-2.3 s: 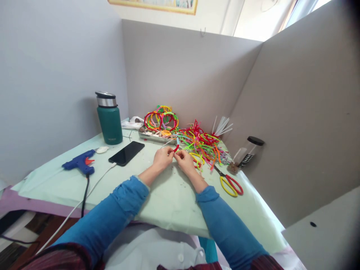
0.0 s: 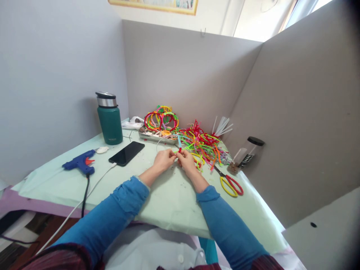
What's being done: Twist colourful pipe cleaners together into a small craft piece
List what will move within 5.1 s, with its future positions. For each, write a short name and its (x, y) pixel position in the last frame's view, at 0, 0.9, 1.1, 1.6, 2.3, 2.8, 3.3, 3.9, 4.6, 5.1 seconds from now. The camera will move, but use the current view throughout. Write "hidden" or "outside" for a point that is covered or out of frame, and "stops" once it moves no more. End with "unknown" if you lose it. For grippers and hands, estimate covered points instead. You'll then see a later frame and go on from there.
thin white headband: (158, 142) (156, 140) (156, 140) (157, 140) (161, 141) (171, 144) stops

